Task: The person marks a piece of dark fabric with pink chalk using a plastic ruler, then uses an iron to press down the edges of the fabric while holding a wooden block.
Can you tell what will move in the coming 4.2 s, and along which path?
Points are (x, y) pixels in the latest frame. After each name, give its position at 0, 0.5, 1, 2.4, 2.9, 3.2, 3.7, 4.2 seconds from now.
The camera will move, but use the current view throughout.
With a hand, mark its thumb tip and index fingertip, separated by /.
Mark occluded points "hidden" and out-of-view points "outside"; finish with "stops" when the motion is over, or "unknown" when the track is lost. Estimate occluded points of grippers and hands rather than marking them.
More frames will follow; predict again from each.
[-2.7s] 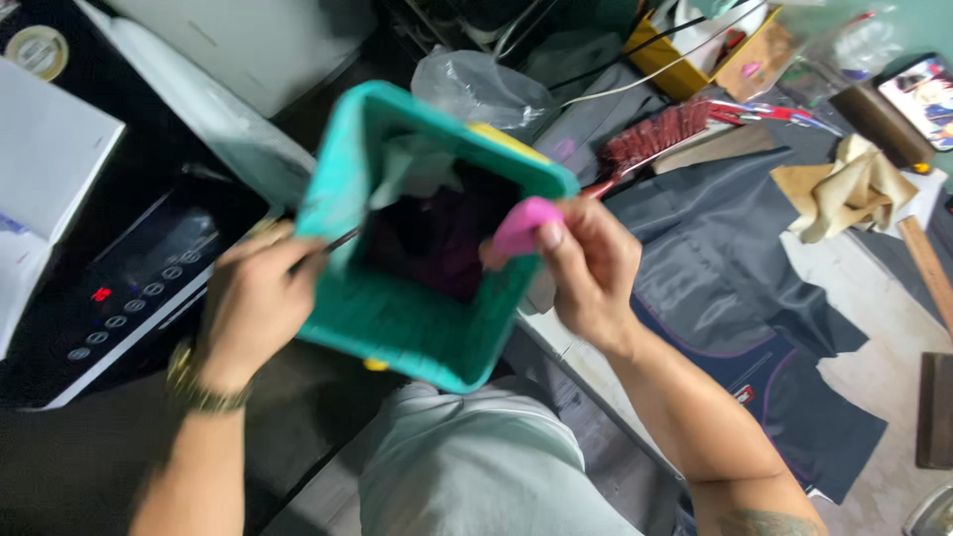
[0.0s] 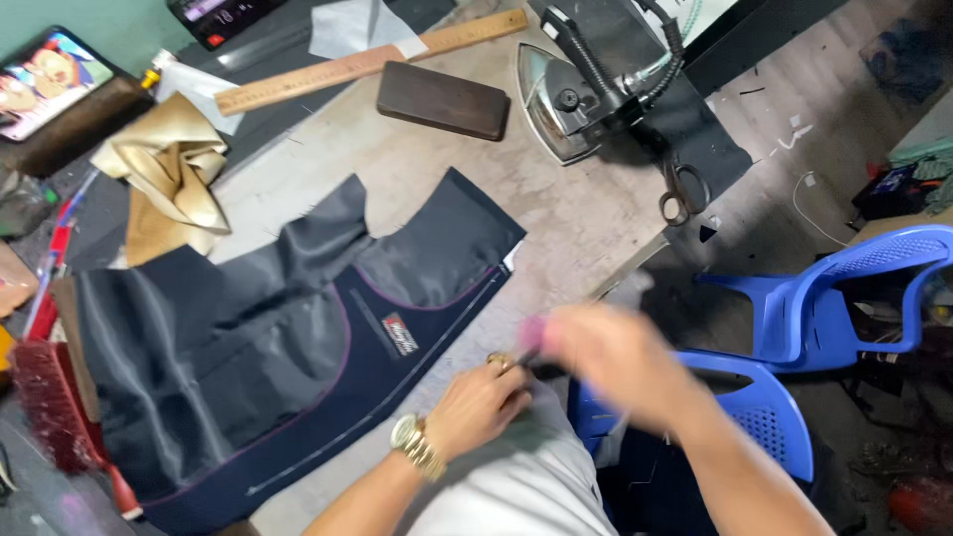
pink tailor's chalk: (532, 333) (604, 230) stops
clear plastic ruler: hidden hidden hidden outside (393, 330) (393, 315) (440, 263) (453, 256)
steam iron: (584, 92) (584, 92) (584, 92) (584, 92) (584, 92) (593, 49) outside hidden
large tailor's scissors: (675, 182) (675, 182) (675, 182) (675, 182) (675, 182) (675, 182) (675, 182) (644, 155)
left hand: (519, 393)/(512, 393) (691, 316)/(688, 289) (538, 352)/(527, 313) outside (408, 431)/(418, 422) (382, 410)/(376, 387) (409, 347)/(406, 321) (420, 317)/(422, 311)
right hand: (555, 349)/(542, 345) (662, 284)/(631, 286) (583, 290)/(533, 294) outside/(324, 481) (569, 67)/(605, 6) (578, 14)/(584, 3) outside (646, 153)/(656, 144)

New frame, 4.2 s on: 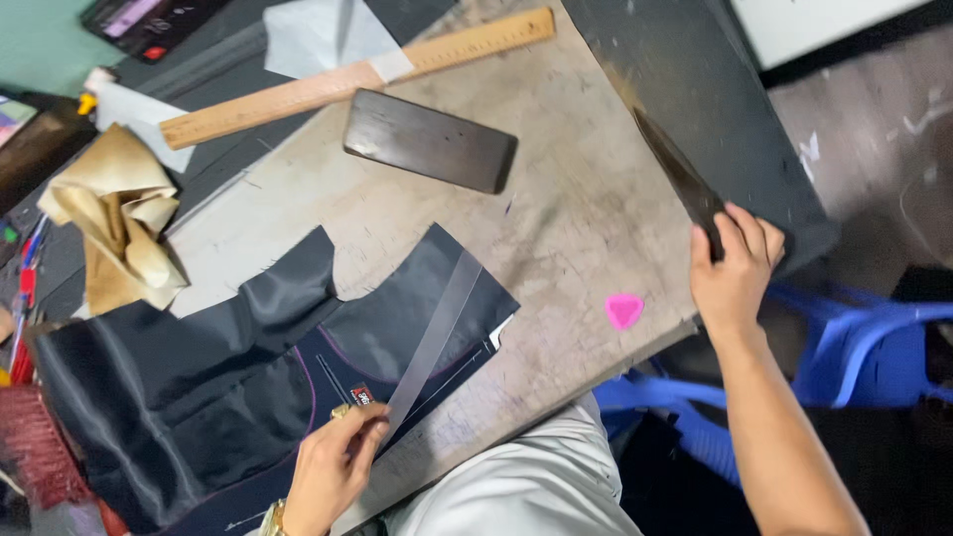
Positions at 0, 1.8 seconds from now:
pink tailor's chalk: (624, 310) (645, 268)
clear plastic ruler: (432, 342) (531, 286)
left hand: (381, 426)/(387, 413) (438, 385)/(462, 354)
right hand: (697, 227)/(714, 217) (634, 253)/(629, 256)

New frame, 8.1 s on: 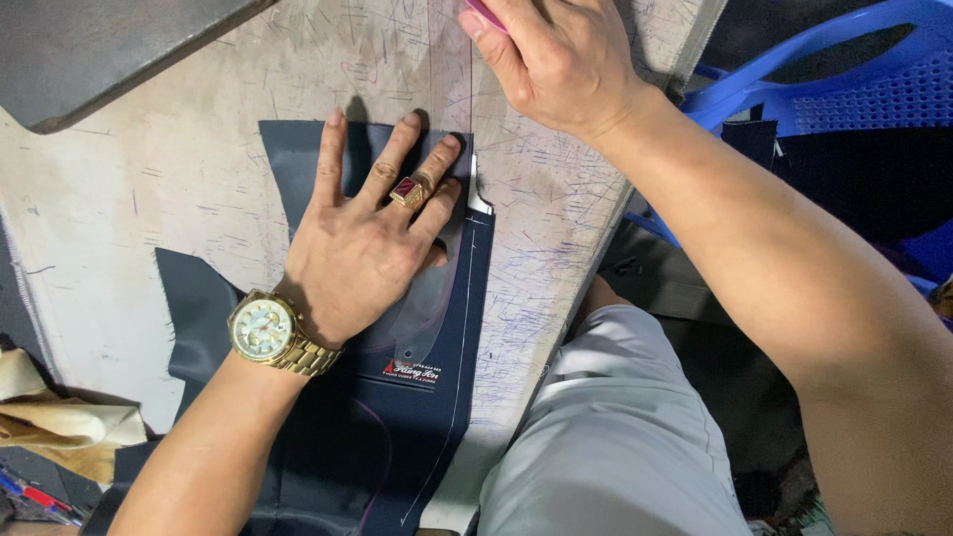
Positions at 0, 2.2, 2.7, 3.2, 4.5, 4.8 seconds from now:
clear plastic ruler: (450, 127) (453, 135) (453, 130) (451, 119) (429, 113) (430, 115)
left hand: (443, 249)/(457, 176) (448, 261)/(455, 214) (452, 255)/(450, 216) (448, 264)/(467, 175) stops

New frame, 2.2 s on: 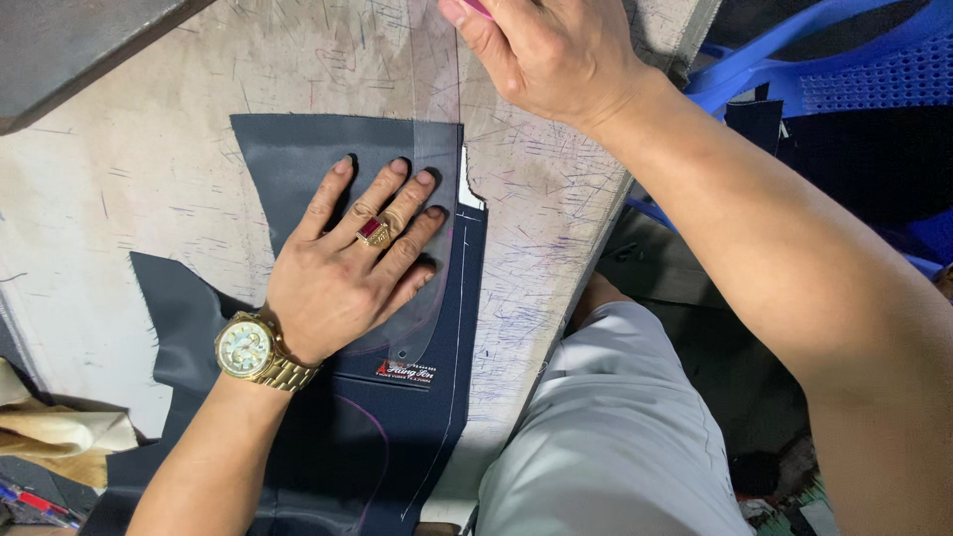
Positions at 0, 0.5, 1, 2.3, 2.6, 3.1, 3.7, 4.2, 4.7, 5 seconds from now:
pink tailor's chalk: hidden hidden hidden (480, 121) (481, 128) (473, 127) (470, 206) (469, 185) (491, 249) (586, 238)
clear plastic ruler: (436, 127) (435, 121) (434, 108) (408, 103) (409, 105) (411, 107) (404, 112) (404, 118) (398, 126) (391, 139)
left hand: (438, 259)/(443, 210) (442, 253)/(438, 213) (438, 262)/(455, 168) (436, 261)/(451, 164) (435, 260)/(450, 165) (437, 260)/(449, 164) (434, 257)/(444, 162) (434, 260)/(445, 160) (427, 267)/(435, 184) (411, 285)/(364, 293)

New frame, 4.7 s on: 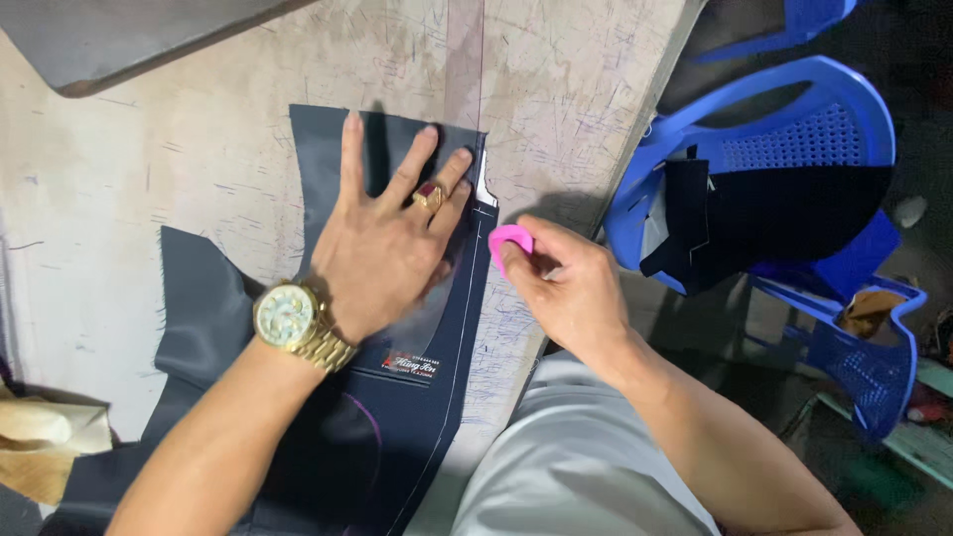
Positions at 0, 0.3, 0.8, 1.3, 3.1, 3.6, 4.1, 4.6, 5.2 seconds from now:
pink tailor's chalk: (509, 244) (587, 238) (449, 214) (227, 508) hidden hidden hidden hidden hidden
dark navy fabric piece: (331, 402) (331, 402) (331, 402) (331, 402) (331, 402) (331, 402) (291, 485) outside (293, 509)
clear plastic ruler: (462, 127) (439, 138) (103, 265) outside stops
left hand: (451, 261)/(466, 187) (427, 284)/(384, 289) (129, 469)/(114, 453) outside outside (494, 458)/(482, 454) (413, 512)/(386, 516) unknown
right hand: (507, 250)/(508, 242) (583, 236)/(589, 206) (461, 225)/(444, 194) (235, 519)/(227, 491) (668, 163)/(668, 182) (539, 257)/(521, 257) (450, 290)/(419, 301) (464, 518)/(437, 489) (437, 212)/(434, 174)

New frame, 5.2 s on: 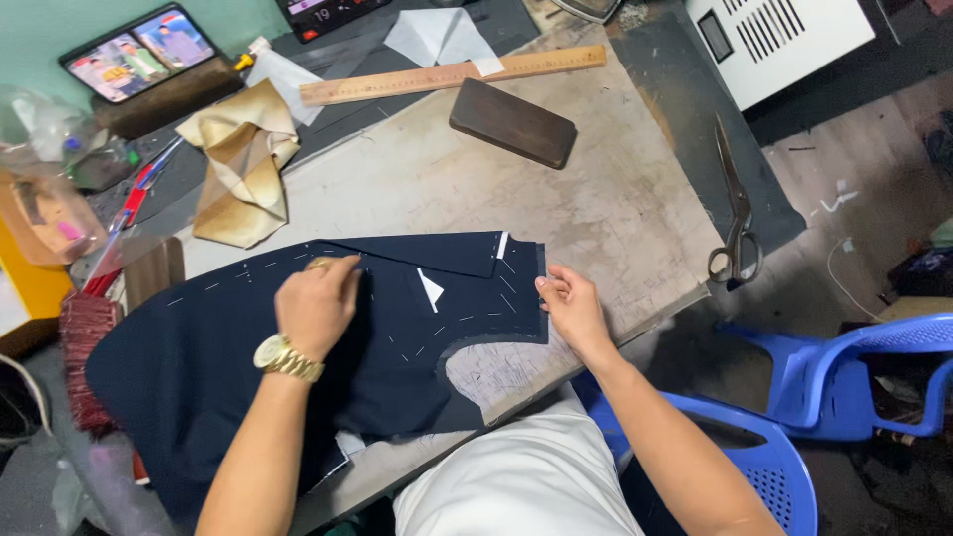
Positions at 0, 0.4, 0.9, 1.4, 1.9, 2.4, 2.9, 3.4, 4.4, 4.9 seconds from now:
dark navy fabric piece: (305, 365) (291, 339) (337, 341) (315, 362) stops
steam iron: (593, 7) (593, 7) (593, 7) (593, 7) (593, 7) outside (668, 68) (584, 143) (579, 146) (587, 206)
dark rectangular block: (512, 124) (515, 121) (482, 145) (398, 266) (385, 278) stops
left hand: (353, 270)/(354, 259) (505, 173)/(529, 129) (491, 183)/(510, 130) (415, 298)/(414, 250) (491, 312)/(492, 301) (279, 238)/(278, 226) (153, 153)/(169, 163) (134, 211)/(124, 204) (146, 158)/(145, 149) (514, 351)/(502, 341)
right hand: (539, 279)/(545, 268) (538, 287)/(534, 284) (475, 313)/(473, 297) (455, 312)/(460, 294) outside outside (665, 32)/(682, 28) (600, 160)/(595, 121) (581, 142)/(576, 105) (592, 232)/(599, 194)

